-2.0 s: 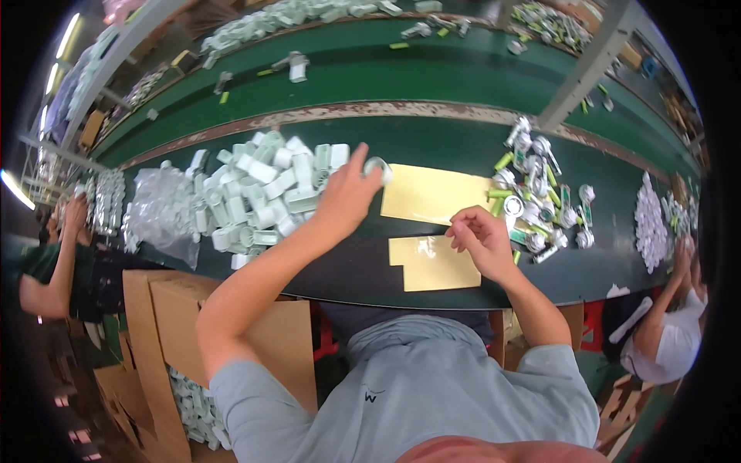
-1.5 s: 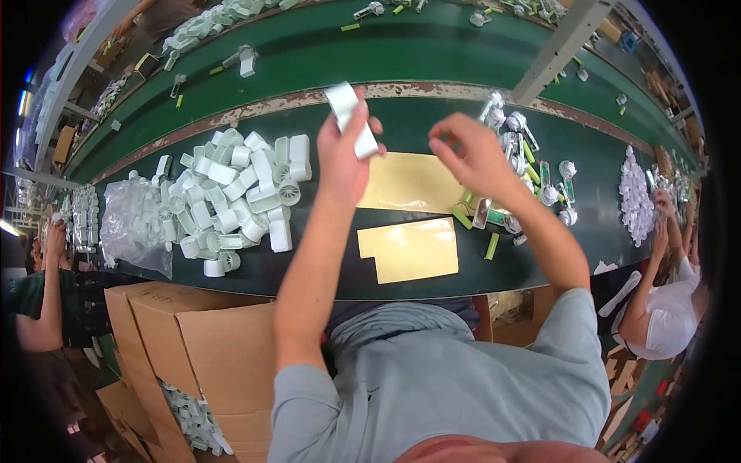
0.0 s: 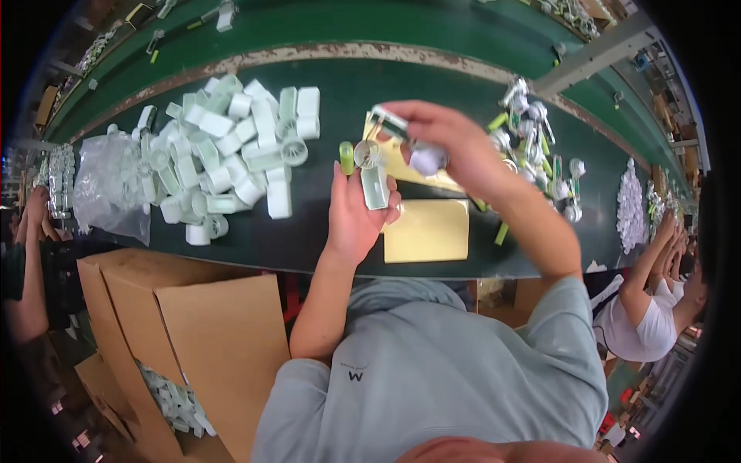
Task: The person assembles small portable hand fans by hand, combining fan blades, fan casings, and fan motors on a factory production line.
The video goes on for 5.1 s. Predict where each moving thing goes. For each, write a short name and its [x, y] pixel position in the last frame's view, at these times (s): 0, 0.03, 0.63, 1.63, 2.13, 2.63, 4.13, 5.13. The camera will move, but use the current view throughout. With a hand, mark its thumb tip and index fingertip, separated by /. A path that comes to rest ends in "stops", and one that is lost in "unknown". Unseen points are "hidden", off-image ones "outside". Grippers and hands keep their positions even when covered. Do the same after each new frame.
mint green fan casing: [372, 176] [378, 182] [377, 196] [359, 195] [361, 191] [356, 190] [362, 211] [371, 174]
fan motor assembly with green battery: [411, 141] [413, 160] [415, 248] [351, 268] [354, 268] [353, 267] [354, 270] [397, 226]
left hand: [336, 162]/[380, 164] [339, 166]/[384, 168] [368, 195]/[383, 180] [355, 209]/[362, 179] [357, 206]/[359, 174] [354, 206]/[357, 176] [364, 216]/[378, 190] [371, 185]/[361, 150]
right hand: [407, 121]/[379, 107] [411, 143]/[384, 125] [421, 254]/[407, 229] [389, 250]/[385, 234] [393, 250]/[392, 237] [397, 242]/[398, 232] [384, 215]/[380, 205] [408, 239]/[409, 208]

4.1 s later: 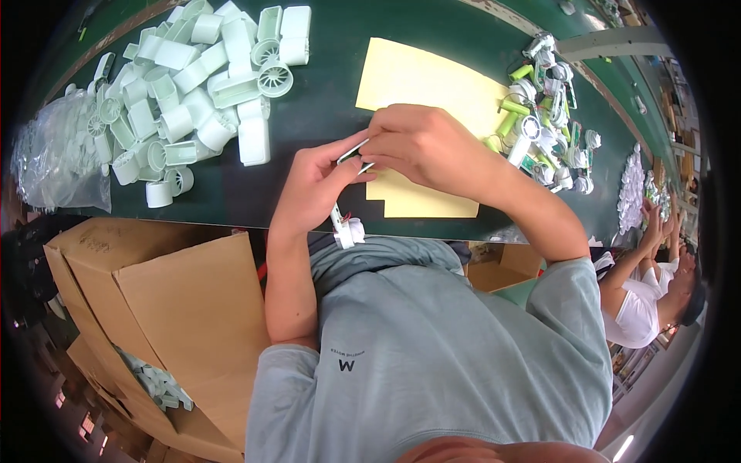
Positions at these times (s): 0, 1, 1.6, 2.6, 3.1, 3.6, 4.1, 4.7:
mint green fan casing: [354, 155] [370, 110] [395, 179] [392, 178] [390, 175] [401, 157] [402, 156] [422, 160]
fan motor assembly with green battery: [345, 227] [400, 176] [399, 148] [401, 158] [400, 155] [408, 174] [431, 166] [441, 169]
left hand: [358, 162]/[375, 130] [370, 124]/[357, 81] [358, 178]/[394, 165] [391, 189]/[402, 150] [401, 176]/[397, 147] [419, 179]/[406, 135] [405, 172]/[393, 146] [425, 187]/[409, 152]
right hand: [383, 161]/[379, 149] [412, 193]/[418, 156] [429, 153]/[417, 126] [432, 163]/[418, 139] [430, 164]/[414, 141] [430, 116]/[410, 130] [455, 110]/[415, 131] [468, 99]/[426, 121]

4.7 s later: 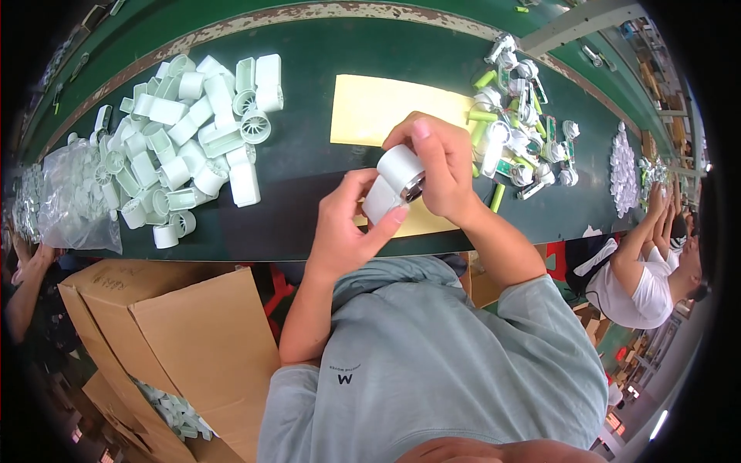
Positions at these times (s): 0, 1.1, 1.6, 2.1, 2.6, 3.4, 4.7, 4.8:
mint green fan casing: [393, 183] [398, 190] [412, 192] [416, 187] [411, 190] [371, 169] [382, 170] [383, 170]
fan motor assembly with green battery: [411, 189] [400, 162] [400, 167] [400, 172] [391, 170] [379, 168] [387, 168] [388, 169]
left hand: [400, 207]/[383, 177] [408, 207]/[387, 160] [413, 207]/[398, 166] [391, 196]/[394, 163] [412, 217]/[401, 173] [373, 183]/[371, 164] [373, 180]/[390, 170] [379, 181]/[392, 173]
right hand: [422, 120]/[391, 147] [416, 109]/[399, 142] [450, 142]/[414, 163] [459, 163]/[428, 169] [444, 145]/[414, 163] [400, 128]/[379, 135] [392, 138]/[388, 141] [390, 138]/[384, 141]

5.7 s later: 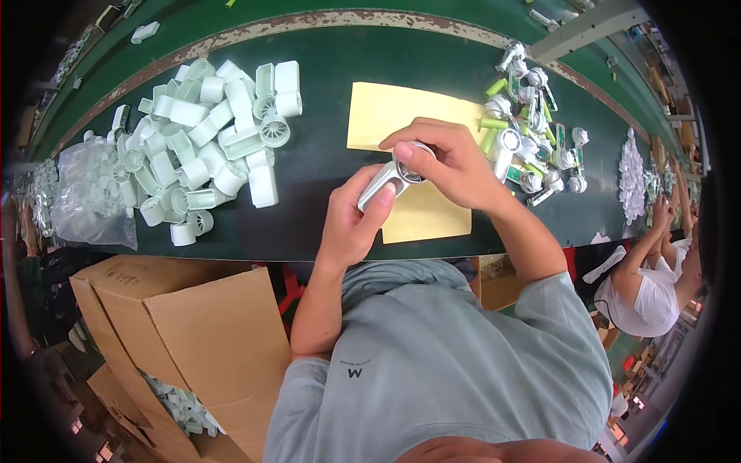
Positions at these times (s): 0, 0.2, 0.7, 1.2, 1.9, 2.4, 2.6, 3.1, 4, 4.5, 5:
mint green fan casing: [391, 177] [386, 173] [377, 140] [374, 135] [389, 41] outside outside hidden hidden hidden hidden
fan motor assembly with green battery: [396, 176] [392, 172] [383, 137] [380, 131] [387, 35] outside outside hidden hidden hidden hidden
mint green fan casing: [257, 138] [257, 138] [257, 138] [257, 138] [257, 138] [273, 135] [281, 134] [303, 131] [370, 174] [352, 166] [339, 164]
fan motor assembly with green battery: hidden hidden outside outside outside outside outside outside [426, 151] [420, 170] [411, 198]
left hand: [390, 189]/[396, 178] [386, 185]/[391, 169] [378, 156]/[385, 145] [374, 147]/[386, 135] [345, 121]/[307, 92] [299, 141]/[267, 114] [296, 143]/[273, 118] [339, 140]/[297, 122] [342, 167]/[357, 131] [326, 166]/[330, 135] [342, 165]/[326, 133]
right hand: [399, 152]/[389, 151] [402, 150]/[387, 142] [385, 116]/[373, 113] [381, 112]/[371, 110] [406, 18]/[399, 22] [332, 4]/[331, 0] outside outside [415, 154]/[441, 133] [403, 181]/[425, 144] [409, 206]/[411, 176]

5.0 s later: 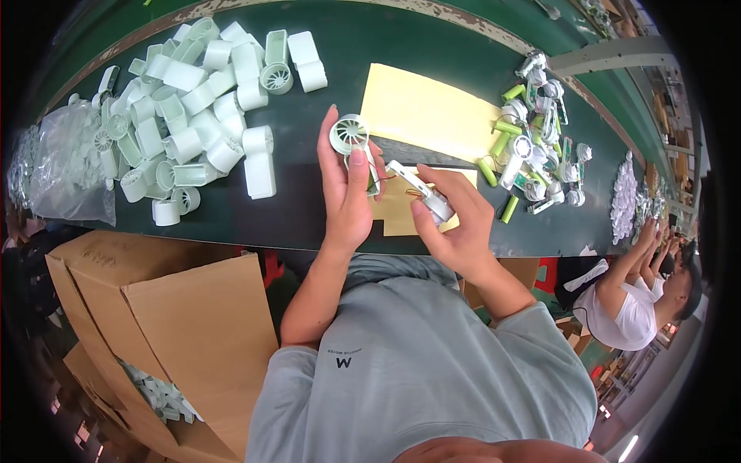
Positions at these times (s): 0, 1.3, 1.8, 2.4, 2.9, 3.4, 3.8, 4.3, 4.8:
mint green fan casing: [354, 148] [391, 155] [390, 158] [401, 183] [368, 146] [378, 150] [386, 158] stops
fan motor assembly with green battery: [421, 192] [432, 177] [437, 179] [433, 157] [330, 139] [340, 132] [352, 134] [352, 135] [357, 138]
small black foam pad: hidden hidden [382, 210] hidden hidden [415, 198] [419, 198] [420, 198] [403, 187]
left hand: [354, 149]/[338, 112] [389, 170]/[375, 124] [382, 163]/[374, 118] [390, 195]/[399, 157] [357, 154]/[364, 121] [364, 159]/[366, 126] [367, 175]/[376, 140] [368, 175]/[378, 140] [369, 176]/[384, 143]
right hand: [420, 201]/[426, 170] [433, 169]/[419, 147] [426, 177]/[422, 154] [426, 159]/[421, 134] [389, 232]/[382, 220] [424, 196]/[428, 190] [429, 211]/[421, 189] [430, 212]/[426, 192] [422, 194]/[415, 176]

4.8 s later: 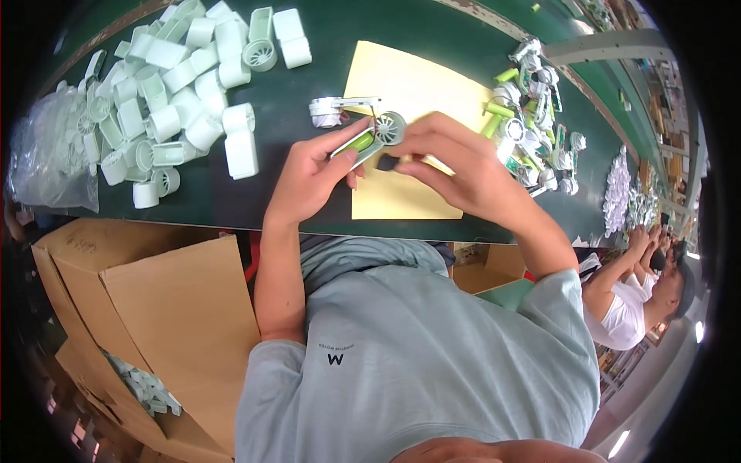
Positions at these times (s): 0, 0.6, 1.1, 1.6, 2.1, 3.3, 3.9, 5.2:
mint green fan casing: [374, 138] [352, 149] [388, 149] [389, 147] [386, 169] [392, 153] [380, 156] [401, 155]
fan motor assembly with green battery: [339, 110] [338, 109] [368, 118] [406, 110] [392, 147] [399, 141] [395, 142] [404, 175]
small black foam pad: [388, 162] [378, 159] [370, 156] [376, 154] hidden hidden hidden hidden
left hand: [354, 155]/[371, 121] [355, 154]/[374, 129] [355, 155]/[384, 132] [379, 161]/[387, 137] [405, 177]/[395, 168] [400, 158]/[395, 128] [378, 151]/[376, 129] [412, 184]/[398, 135]
right hand: [409, 174]/[401, 154] [375, 153]/[371, 143] [421, 104]/[380, 80] [433, 119]/[418, 91] [419, 153]/[406, 132] [427, 158]/[414, 136] [410, 166]/[398, 132] [443, 129]/[418, 126]

